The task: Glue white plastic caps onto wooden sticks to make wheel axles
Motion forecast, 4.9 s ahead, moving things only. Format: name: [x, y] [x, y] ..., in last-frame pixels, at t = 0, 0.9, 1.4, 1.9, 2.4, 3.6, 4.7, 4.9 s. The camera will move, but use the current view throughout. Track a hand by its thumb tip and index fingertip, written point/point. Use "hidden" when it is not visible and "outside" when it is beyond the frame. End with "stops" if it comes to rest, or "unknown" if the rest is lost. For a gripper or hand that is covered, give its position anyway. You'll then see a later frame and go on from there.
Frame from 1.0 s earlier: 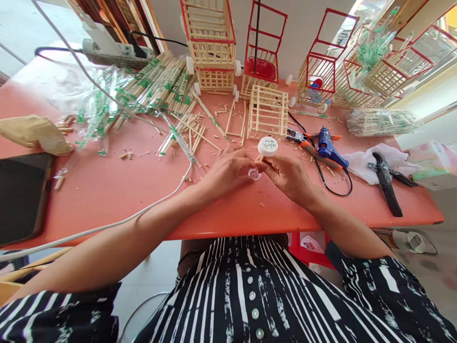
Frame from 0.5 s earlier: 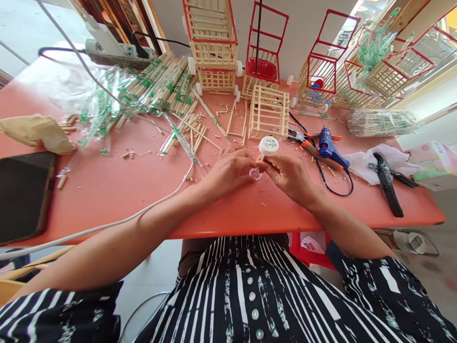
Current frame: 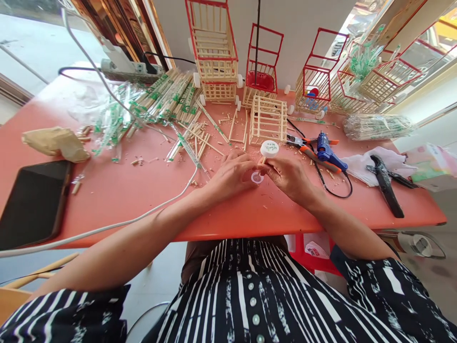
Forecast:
wooden stick axle with white cap: [268, 152] [267, 153] [265, 149] [261, 145] [265, 149] [264, 151] stops
left hand: [256, 180]/[259, 175] [257, 178]/[261, 176] [255, 175]/[259, 173] [253, 170]/[257, 168] [256, 172]/[257, 171] stops

